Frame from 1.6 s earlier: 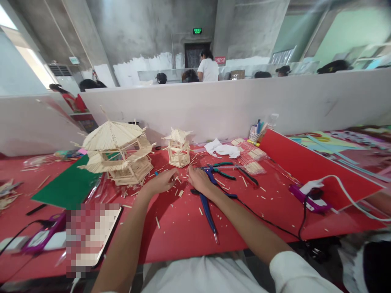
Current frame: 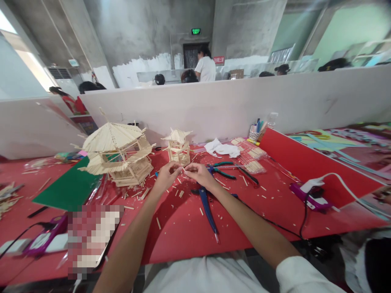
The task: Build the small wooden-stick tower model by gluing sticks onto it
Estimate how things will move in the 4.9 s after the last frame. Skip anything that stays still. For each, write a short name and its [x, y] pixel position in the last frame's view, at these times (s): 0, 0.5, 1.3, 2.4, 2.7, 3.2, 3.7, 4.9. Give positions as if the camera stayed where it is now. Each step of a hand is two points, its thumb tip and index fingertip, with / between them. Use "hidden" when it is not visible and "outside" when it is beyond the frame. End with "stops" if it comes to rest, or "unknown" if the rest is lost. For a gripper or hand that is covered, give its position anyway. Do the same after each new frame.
left hand: [182, 168]/[183, 169] [180, 171]/[181, 173] [182, 170]/[181, 168] [180, 170]/[183, 171] [180, 173]/[183, 173] [182, 170]/[181, 167] [180, 171]/[182, 168] [183, 170]/[187, 162]
right hand: [184, 173]/[185, 172] [185, 175]/[184, 174] [188, 170]/[187, 166] [182, 177]/[182, 172] [181, 177]/[183, 172] [186, 171]/[184, 169] [185, 172]/[182, 171] [190, 165]/[189, 165]

